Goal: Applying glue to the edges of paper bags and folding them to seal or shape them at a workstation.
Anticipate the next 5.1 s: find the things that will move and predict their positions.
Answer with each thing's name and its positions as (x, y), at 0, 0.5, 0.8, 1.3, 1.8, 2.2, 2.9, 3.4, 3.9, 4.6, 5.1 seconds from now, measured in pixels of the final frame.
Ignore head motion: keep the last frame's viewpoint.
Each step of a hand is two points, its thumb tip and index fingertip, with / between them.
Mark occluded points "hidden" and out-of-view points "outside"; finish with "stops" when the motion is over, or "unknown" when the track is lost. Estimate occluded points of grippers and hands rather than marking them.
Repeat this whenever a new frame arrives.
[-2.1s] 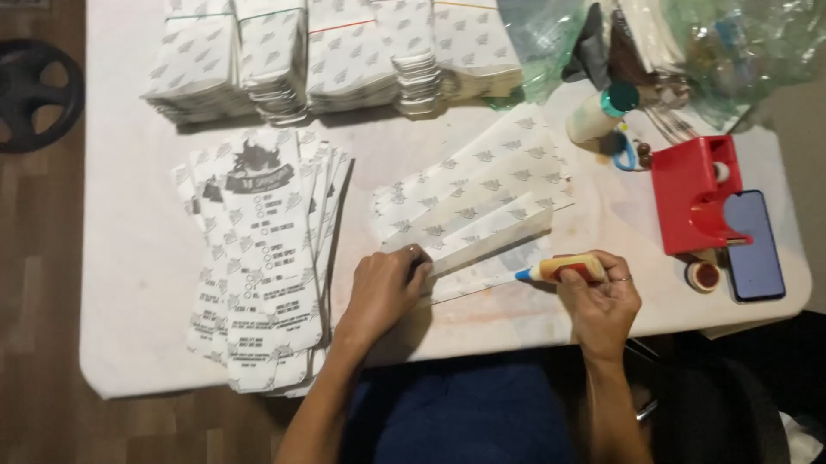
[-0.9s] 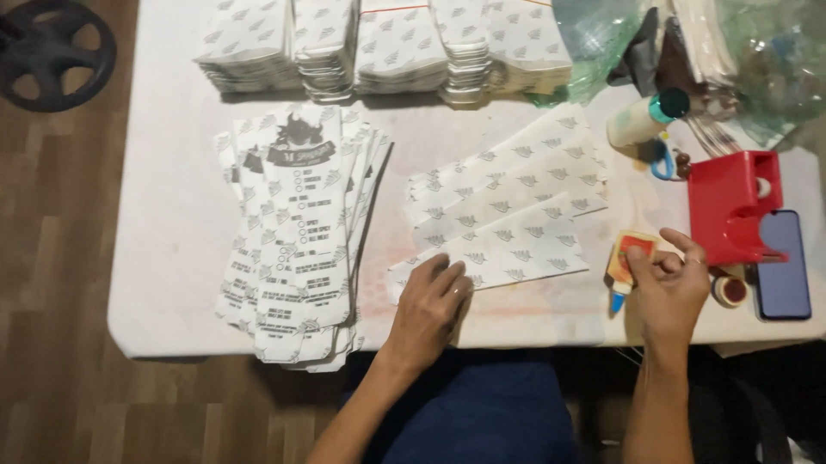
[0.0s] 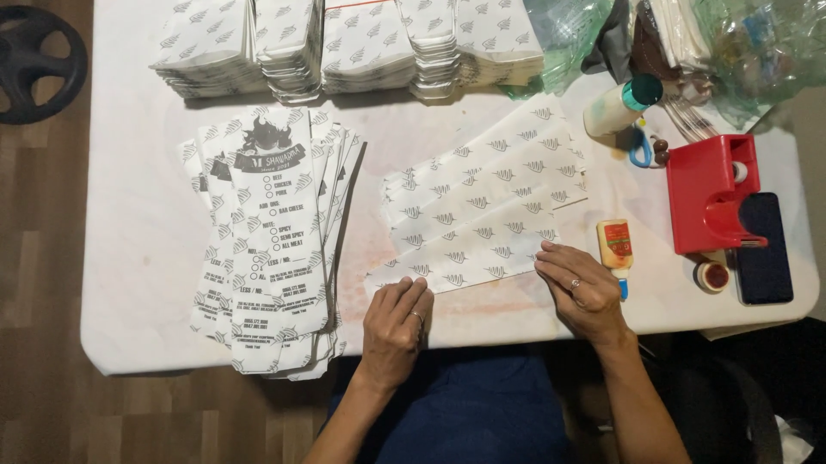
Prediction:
white printed paper bag: (467, 253) (465, 256) (465, 253) (468, 256) (466, 254) (467, 253) (467, 250) (489, 275) (288, 231) (280, 246) (280, 246)
white printed paper bag: (485, 201) (485, 201) (485, 201) (485, 201) (485, 201) (485, 201) (485, 201) (485, 201) (481, 217) (492, 247) (492, 248)
left hand: (433, 296)/(429, 293) (456, 310)/(455, 287) (452, 310)/(456, 286) (433, 309)/(431, 291) (479, 309)/(415, 255) (488, 322)/(415, 255) (488, 344)/(463, 262) (417, 350)/(431, 325) (323, 274)/(309, 249) (464, 292)/(463, 258) (456, 282)/(456, 265)
right hand: (537, 267)/(536, 264) (495, 309)/(489, 282) (531, 266)/(536, 261) (503, 254)/(523, 198) (489, 266)/(521, 198) (473, 292)/(500, 216) (497, 316)/(525, 255) (555, 216)/(560, 187) (548, 211)/(575, 177) (598, 276)/(624, 251) (607, 267)/(634, 245)

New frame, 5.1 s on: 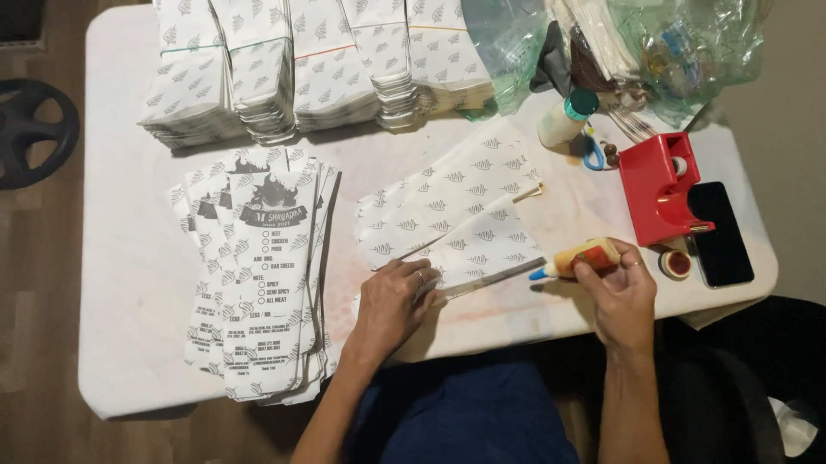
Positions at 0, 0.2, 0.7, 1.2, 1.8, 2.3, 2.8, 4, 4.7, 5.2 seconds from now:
small glue bottle with blue nozzle: (580, 260) (540, 266) (587, 257) (491, 277) (427, 289) (579, 247) stops
white printed paper bag: (467, 258) (463, 254) (470, 256) (460, 255) (466, 251) (445, 268) (443, 268) (435, 276) (435, 271) (453, 261)
left hand: (438, 294)/(436, 277) (426, 275)/(426, 271) (421, 266)/(420, 264) (415, 257)/(416, 259) (416, 260)/(419, 257) (412, 310)/(409, 306) (414, 312)/(411, 312) (401, 342)/(407, 326) (385, 322)/(349, 294) (463, 320)/(422, 269)
right hand: (575, 265)/(597, 242) (539, 271)/(554, 253) (583, 254)/(604, 240) (490, 278)/(500, 265) (426, 294)/(431, 282) (543, 263)/(545, 249) (511, 275)/(508, 271) (469, 288)/(468, 223) (466, 290)/(482, 208) (486, 301)/(514, 240)

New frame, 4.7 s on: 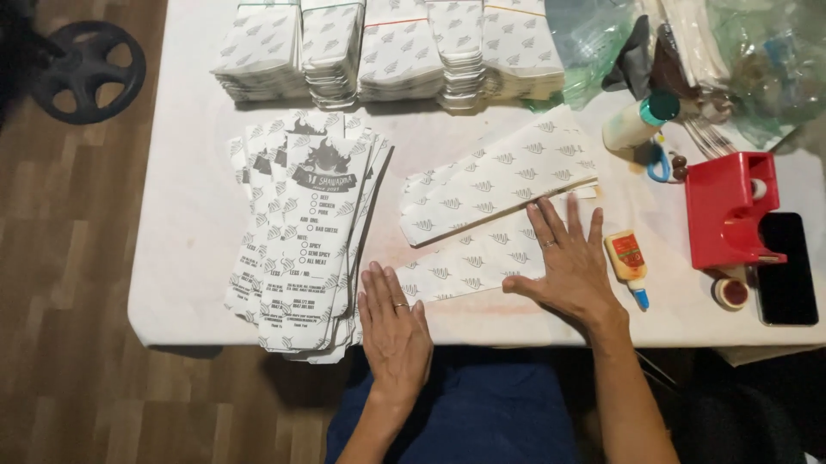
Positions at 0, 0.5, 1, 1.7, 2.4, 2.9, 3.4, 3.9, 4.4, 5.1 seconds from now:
small glue bottle with blue nozzle: (626, 262) (626, 262) (626, 262) (626, 262) (626, 262) (626, 262) (625, 264) (602, 258) (638, 260) (495, 281)
white printed paper bag: (475, 260) (495, 253) (499, 303) (288, 217) (289, 235) stops
white printed paper bag: (501, 187) (501, 187) (496, 196) (497, 263) (511, 252) (511, 254) (507, 254) (504, 246) stops
left hand: (416, 303)/(387, 269) (496, 314)/(464, 256) (436, 344)/(458, 314) (351, 269)/(336, 243) (485, 291)/(484, 266) (482, 276)/(483, 274) (469, 247)/(467, 250) (472, 243)/(468, 246) (470, 243)/(467, 246) (471, 237)/(470, 237)
right hand: (502, 285)/(533, 204) (521, 299)/(561, 242) (565, 219)/(531, 170) (679, 196)/(678, 187) (610, 397)/(614, 401) (634, 461)/outside (633, 259)/(647, 244) (598, 264)/(620, 244) (634, 260)/(659, 243) (498, 287)/(510, 272)

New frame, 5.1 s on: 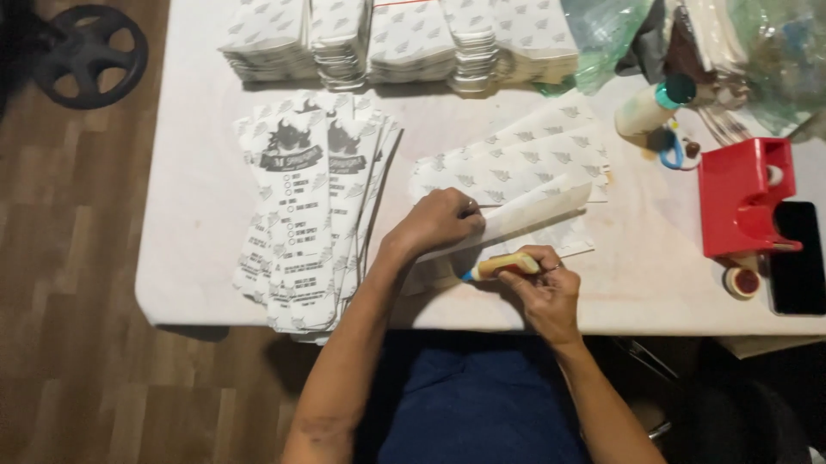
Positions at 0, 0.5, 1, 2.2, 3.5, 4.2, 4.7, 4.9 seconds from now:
small glue bottle with blue nozzle: (503, 266) (501, 258) (670, 241) stops
white printed paper bag: (516, 229) (527, 225) (506, 242) (496, 249) (494, 264) (523, 289) (271, 222) (281, 220)
white printed paper bag: (510, 168) (510, 168) (510, 168) (510, 168) (510, 168) (510, 168) (506, 209) (494, 252)
left hand: (480, 221)/(478, 222) (487, 232)/(481, 228) (472, 279)/(470, 271) (475, 304)/(477, 282) (449, 297)/(403, 259) (478, 308)/(471, 301) (250, 255)/(222, 237) (305, 240)/(299, 230)
right hand: (506, 272)/(518, 257) (503, 260)/(511, 253) (608, 246)/(606, 247) (573, 282)/(577, 246) (531, 275)/(569, 205) (600, 224)/(611, 197) (543, 232)/(535, 214) (529, 285)/(522, 266)

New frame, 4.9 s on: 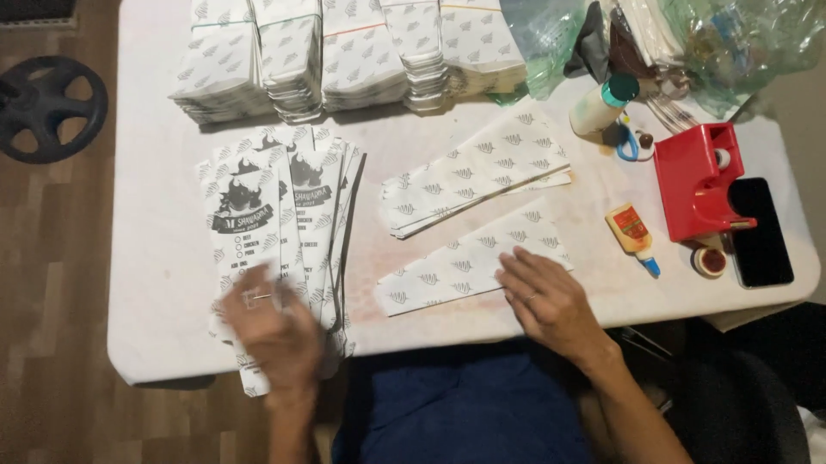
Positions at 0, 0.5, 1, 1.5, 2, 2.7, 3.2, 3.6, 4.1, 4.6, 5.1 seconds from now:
small glue bottle with blue nozzle: (632, 235) (647, 240) (557, 285) (635, 262) (566, 272) (478, 272) (624, 256) stops
white printed paper bag: (467, 264) (491, 255) (491, 254) (496, 252) (492, 252) (502, 239) (479, 259) (477, 259) (474, 263) (474, 266) (482, 261)
left hand: (276, 277)/(269, 267) (446, 292)/(445, 277) (439, 284)/(439, 281) (426, 268)/(432, 270) (423, 270)/(433, 258) (438, 263)/(432, 263) (440, 301)/(440, 297) (439, 297)/(439, 296) (453, 309)/(460, 297) (456, 311)/(461, 297) (494, 279)/(478, 240)
right hand: (507, 290)/(497, 273) (623, 250)/(653, 234) (545, 290)/(564, 270) (626, 255)/(645, 252) (550, 271)/(565, 260) (489, 267)/(498, 253) (559, 270)/(556, 266) (540, 277)/(535, 279) (539, 280)/(538, 286) (478, 283)/(481, 243) (505, 286)/(512, 222)

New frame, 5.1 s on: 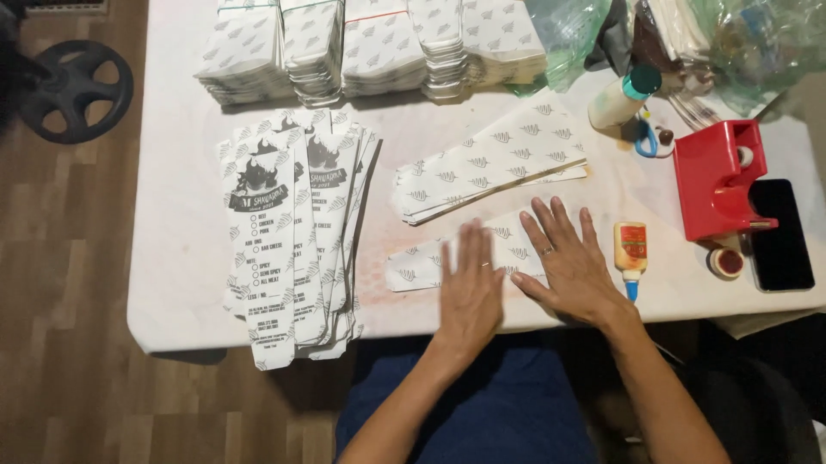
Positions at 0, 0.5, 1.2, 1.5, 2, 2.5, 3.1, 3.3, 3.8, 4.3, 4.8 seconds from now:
small glue bottle with blue nozzle: (631, 254) (631, 254) (631, 254) (631, 254) (631, 254) (656, 248) (602, 248) (654, 245) (572, 250) (436, 275) (631, 249)
white printed paper bag: (490, 251) (487, 249) (498, 280) (483, 285) (304, 234) stops
white printed paper bag: (490, 164) (490, 164) (490, 164) (487, 168) (491, 239) (510, 235) (504, 234) (508, 232) (507, 231) (512, 224) (505, 239)
left hand: (502, 270)/(488, 231) (497, 291)/(466, 234) (463, 310)/(467, 290) (419, 318)/(420, 303) (356, 257)/(347, 236) (460, 283)/(456, 265) (442, 254)/(446, 246) (456, 256)/(440, 248) (448, 239)/(445, 240) (446, 228)/(444, 231) (444, 270)/(454, 273)
right hand: (513, 278)/(522, 215) (474, 309)/(491, 227) (554, 250)/(574, 202) (538, 186)/(517, 153) (586, 256)/(584, 237) (639, 249)/(664, 232) (590, 250)/(603, 244) (651, 241)/(665, 239) (561, 252)/(574, 241) (433, 283)/(440, 269) (634, 235)/(650, 209)

